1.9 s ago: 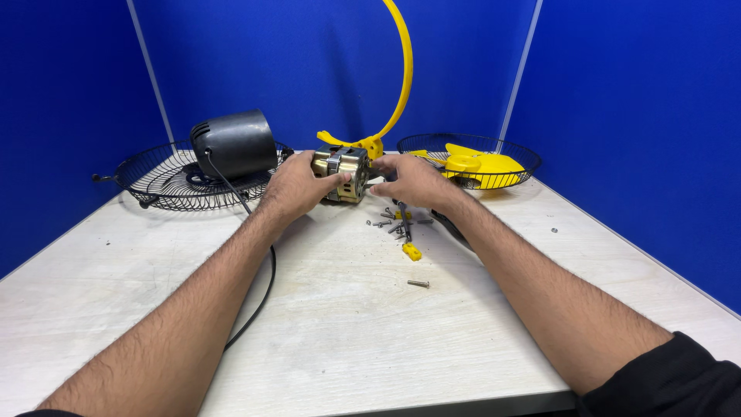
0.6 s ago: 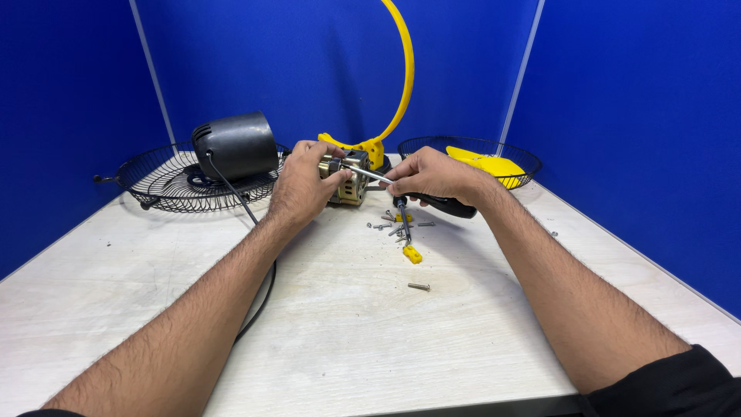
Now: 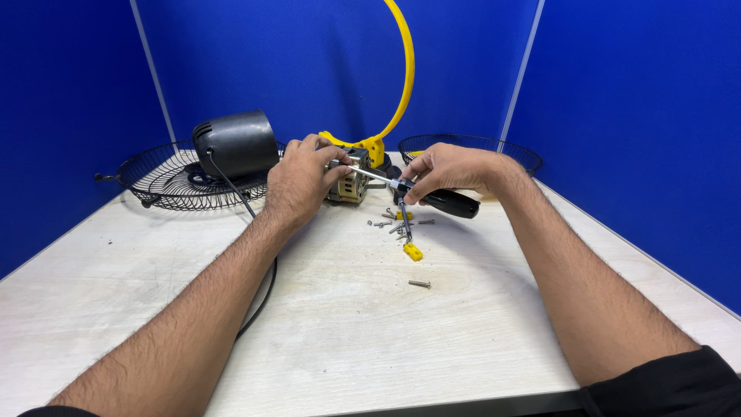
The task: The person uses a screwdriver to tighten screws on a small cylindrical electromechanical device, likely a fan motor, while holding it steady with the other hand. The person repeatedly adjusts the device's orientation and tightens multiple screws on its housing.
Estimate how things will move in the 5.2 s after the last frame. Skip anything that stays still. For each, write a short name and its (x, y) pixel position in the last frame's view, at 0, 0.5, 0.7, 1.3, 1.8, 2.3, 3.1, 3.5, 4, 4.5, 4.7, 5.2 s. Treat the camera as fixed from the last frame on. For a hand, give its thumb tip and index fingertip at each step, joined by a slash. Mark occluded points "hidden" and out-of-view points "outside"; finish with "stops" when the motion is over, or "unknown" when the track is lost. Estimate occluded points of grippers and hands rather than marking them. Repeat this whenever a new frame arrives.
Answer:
left hand: (351, 174)/(341, 168) (342, 169)/(319, 159) (341, 169)/(325, 161) (339, 168)/(325, 160) (338, 171)/(326, 161) (338, 170)/(325, 161) (341, 170)/(326, 162) (341, 170)/(327, 162) (337, 170)/(327, 162) (323, 165)/(321, 161) (322, 163)/(318, 161) (330, 162)/(319, 150)
right hand: (407, 205)/(404, 192) (406, 185)/(417, 190) (407, 184)/(415, 194) (405, 185)/(416, 196) (405, 184)/(411, 185) (406, 184)/(413, 186) (406, 190)/(413, 191) (405, 195)/(416, 193) (404, 196)/(412, 190) (404, 192)/(409, 186) (406, 193)/(409, 187) (413, 193)/(416, 179)

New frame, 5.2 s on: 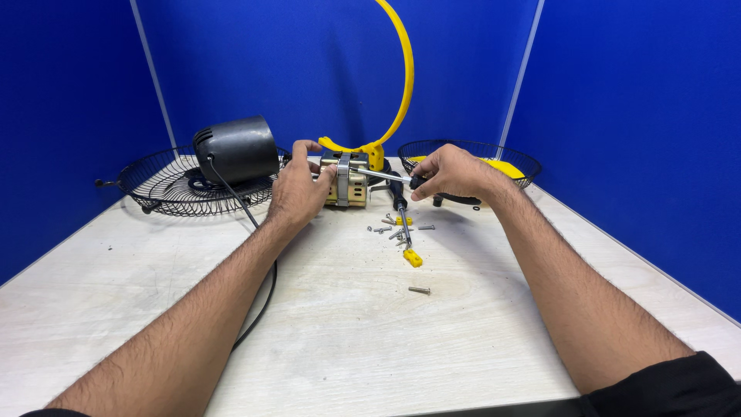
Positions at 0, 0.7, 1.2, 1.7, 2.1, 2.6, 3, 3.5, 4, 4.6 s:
right hand: (413, 198)/(415, 185) (414, 192)/(413, 176) (414, 192)/(413, 177) (411, 199)/(415, 188) (413, 191)/(415, 196) (408, 194)/(415, 200) (414, 197)/(421, 201) (412, 195)/(421, 206) stops

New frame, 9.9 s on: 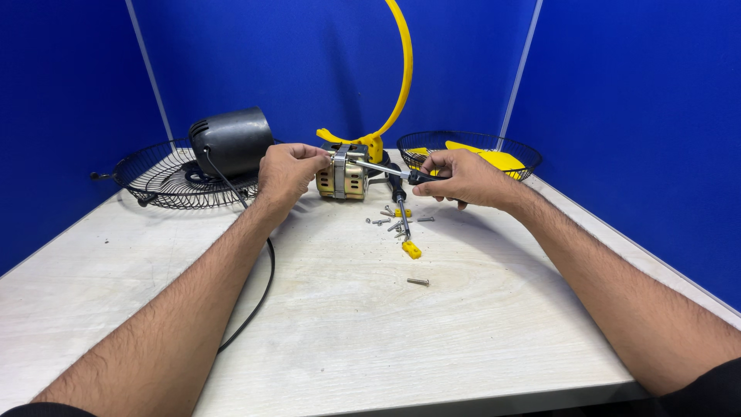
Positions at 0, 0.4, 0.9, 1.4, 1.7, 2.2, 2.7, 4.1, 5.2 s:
left hand: (327, 160)/(324, 162) (328, 161)/(326, 163) (327, 157)/(324, 165) (328, 159)/(325, 166) (328, 158)/(326, 166) (328, 158)/(326, 166) (326, 158)/(324, 164) (326, 158)/(324, 163) (319, 159)/(317, 143)
right hand: (418, 192)/(427, 186) (421, 186)/(432, 196) (420, 194)/(433, 198) (419, 199)/(433, 198) (420, 189)/(430, 200) (416, 189)/(433, 203) (414, 197)/(421, 184) (416, 190)/(429, 198) (413, 180)/(423, 199)

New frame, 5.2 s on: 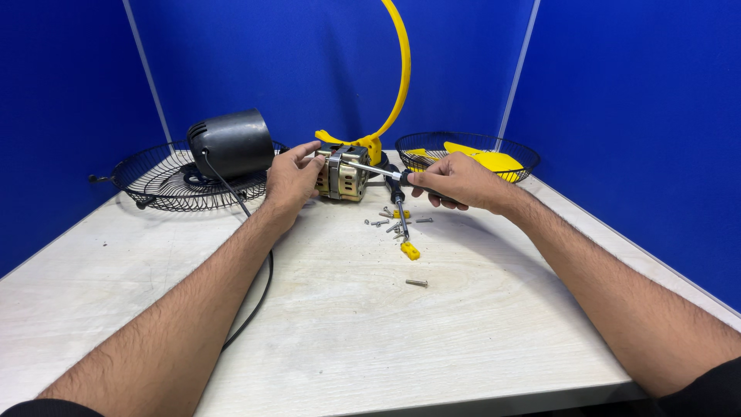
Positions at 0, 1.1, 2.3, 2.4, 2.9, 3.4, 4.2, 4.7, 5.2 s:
left hand: (318, 161)/(315, 145) (320, 160)/(316, 153) (330, 168)/(326, 166) stops
right hand: (411, 181)/(421, 200) (412, 196)/(428, 195) (405, 188)/(413, 202) (408, 183)/(409, 202) (407, 186)/(410, 204) (405, 192)/(413, 201) (404, 189)/(409, 206) (406, 190)/(415, 204) (400, 196)/(407, 211)

